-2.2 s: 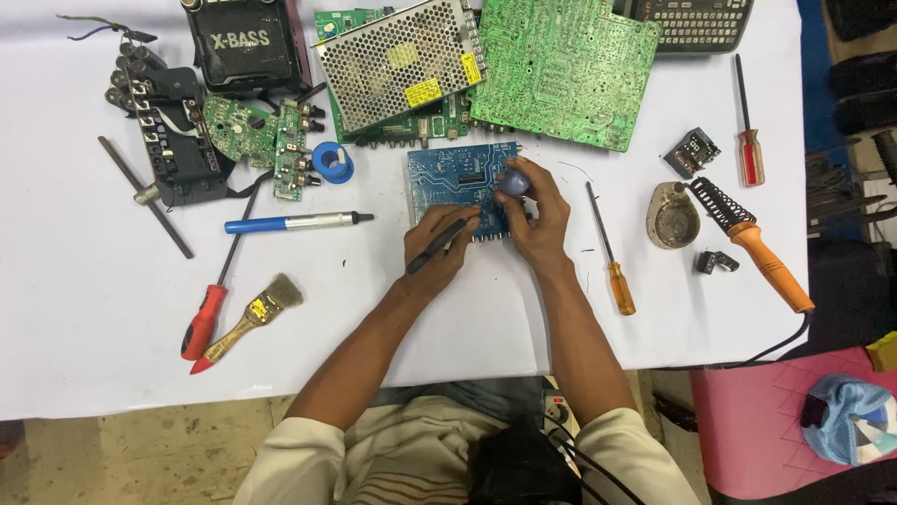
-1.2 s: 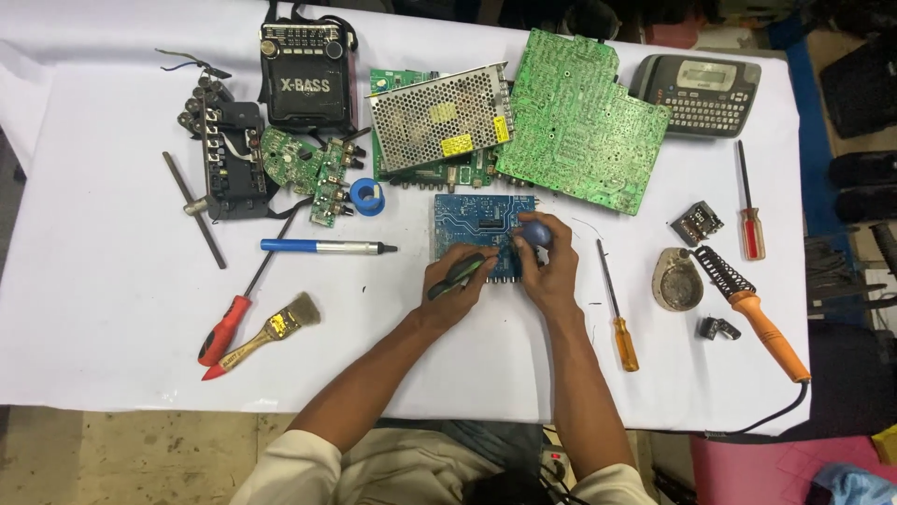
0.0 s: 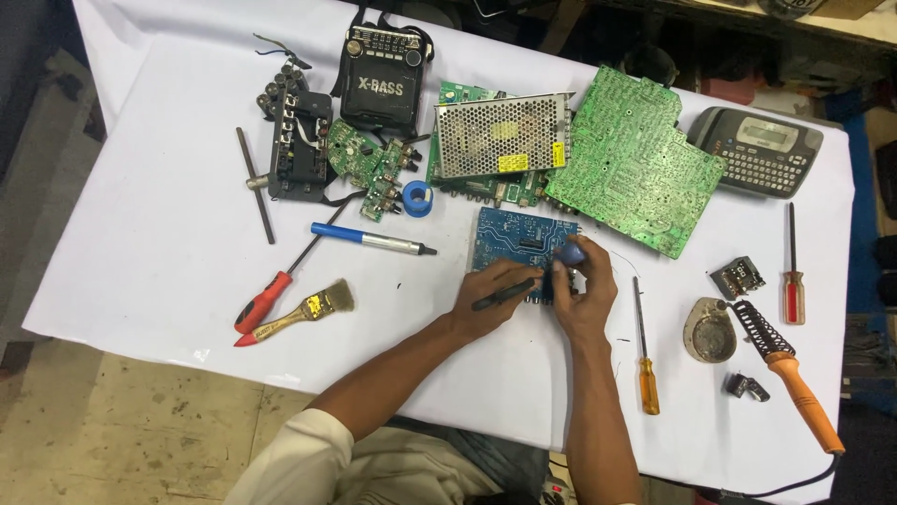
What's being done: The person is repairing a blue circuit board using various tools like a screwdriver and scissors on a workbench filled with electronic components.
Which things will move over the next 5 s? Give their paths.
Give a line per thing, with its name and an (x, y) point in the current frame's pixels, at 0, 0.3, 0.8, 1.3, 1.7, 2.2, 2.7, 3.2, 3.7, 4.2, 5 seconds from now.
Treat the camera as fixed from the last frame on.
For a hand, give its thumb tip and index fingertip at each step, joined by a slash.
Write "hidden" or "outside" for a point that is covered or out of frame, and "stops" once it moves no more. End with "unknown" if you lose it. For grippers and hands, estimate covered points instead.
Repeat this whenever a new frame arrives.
right hand: (557, 260)/(577, 241) (562, 259)/(578, 240) (565, 259)/(585, 239) (568, 261)/(583, 241) (564, 259)/(583, 237) (566, 259)/(578, 233) (557, 259)/(574, 234) (565, 258)/(594, 234) (572, 261)/(590, 233) stops

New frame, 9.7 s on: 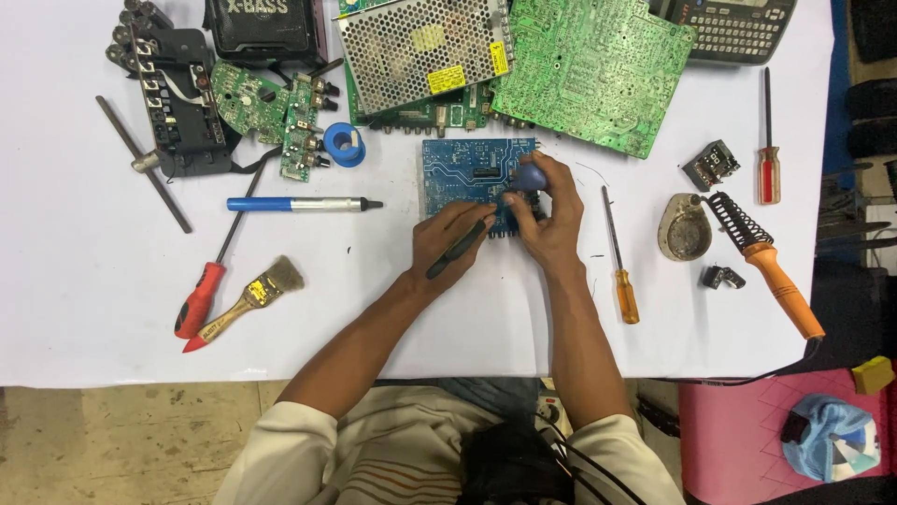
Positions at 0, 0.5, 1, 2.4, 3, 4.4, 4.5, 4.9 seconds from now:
blue-handled screwdriver: (528, 178) (528, 181) (528, 182) (524, 188) (514, 195) stops
green and black scissors: (458, 247) (456, 247) (461, 249) (450, 245) (447, 242) (446, 240) (445, 247) (439, 238)
left hand: (495, 216)/(494, 205) (495, 214)/(489, 205) (496, 217)/(492, 205) (484, 218)/(482, 215) (482, 222)/(479, 227) (484, 218)/(479, 222) stops
right hand: (510, 190)/(537, 153) (517, 186)/(539, 148) (521, 187)/(536, 152) (514, 197)/(529, 167) (497, 205)/(518, 169) (499, 207)/(514, 179) (501, 205)/(518, 179) (509, 210)/(507, 180)

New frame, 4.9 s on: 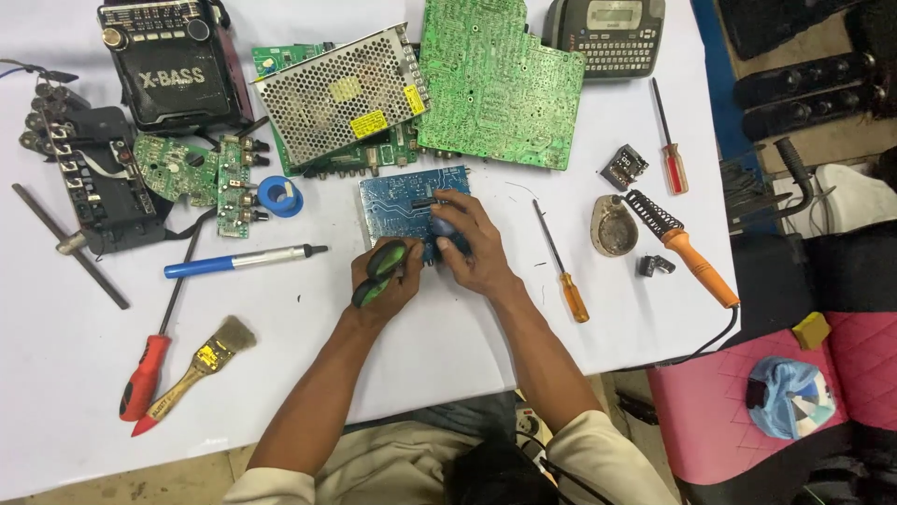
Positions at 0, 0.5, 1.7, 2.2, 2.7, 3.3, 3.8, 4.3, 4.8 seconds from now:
right hand: (441, 235)/(434, 208) (434, 234)/(446, 197) (443, 231)/(445, 192) (442, 229)/(450, 200) (441, 228)/(446, 191) (441, 228)/(444, 199) (442, 228)/(439, 204) stops

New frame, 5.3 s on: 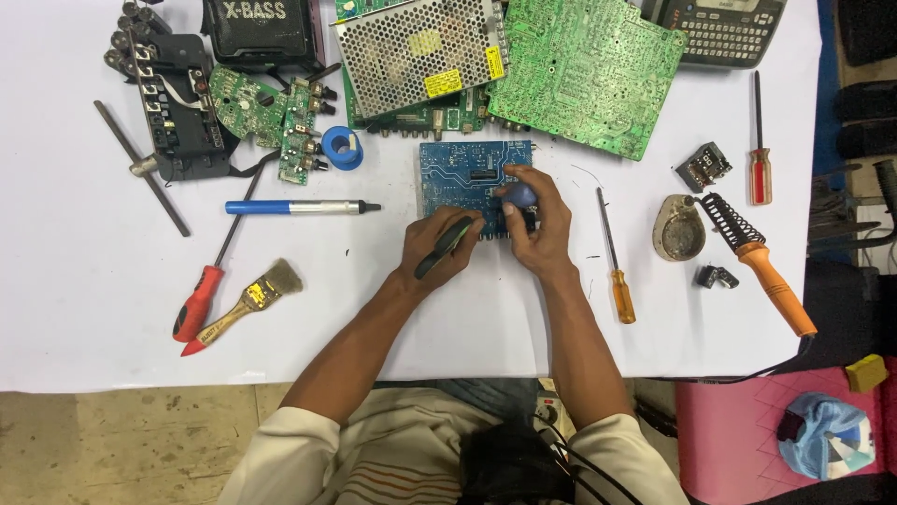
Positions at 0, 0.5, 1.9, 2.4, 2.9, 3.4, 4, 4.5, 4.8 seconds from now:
left hand: (480, 218)/(478, 219) (481, 217)/(480, 215) (480, 214)/(478, 213) (478, 215)/(478, 213) (479, 213)/(477, 208) (486, 216)/(488, 206) stops
right hand: (508, 201)/(515, 172) (502, 203)/(514, 170) (503, 205)/(511, 174) (502, 201)/(512, 171) (525, 193)/(533, 167) (520, 192)/(529, 166) (521, 189)/(535, 165) (521, 190)/(534, 160) (535, 194)/(532, 157)

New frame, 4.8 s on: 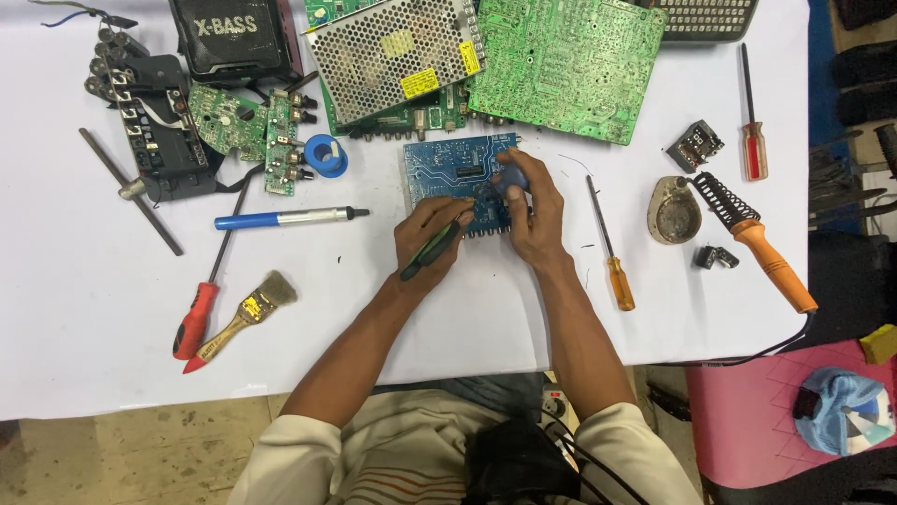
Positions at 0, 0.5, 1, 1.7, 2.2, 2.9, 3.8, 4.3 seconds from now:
blue-handled screwdriver: (510, 180) (513, 181) (503, 181) (490, 184) (482, 192) (481, 190) (487, 192) (495, 182)
left hand: (469, 211)/(473, 201) (471, 215)/(473, 208) (468, 215)/(470, 209) (463, 213)/(466, 207) (453, 214)/(451, 215) (453, 213)/(456, 210) (451, 212)/(451, 214) (447, 213)/(449, 214)
right hand: (516, 189)/(510, 152) (524, 191)/(518, 161) (496, 187)/(504, 161) (489, 191)/(489, 169) (476, 200)/(479, 174) (475, 199)/(483, 174) (480, 200)/(492, 173) (485, 195)/(504, 162)

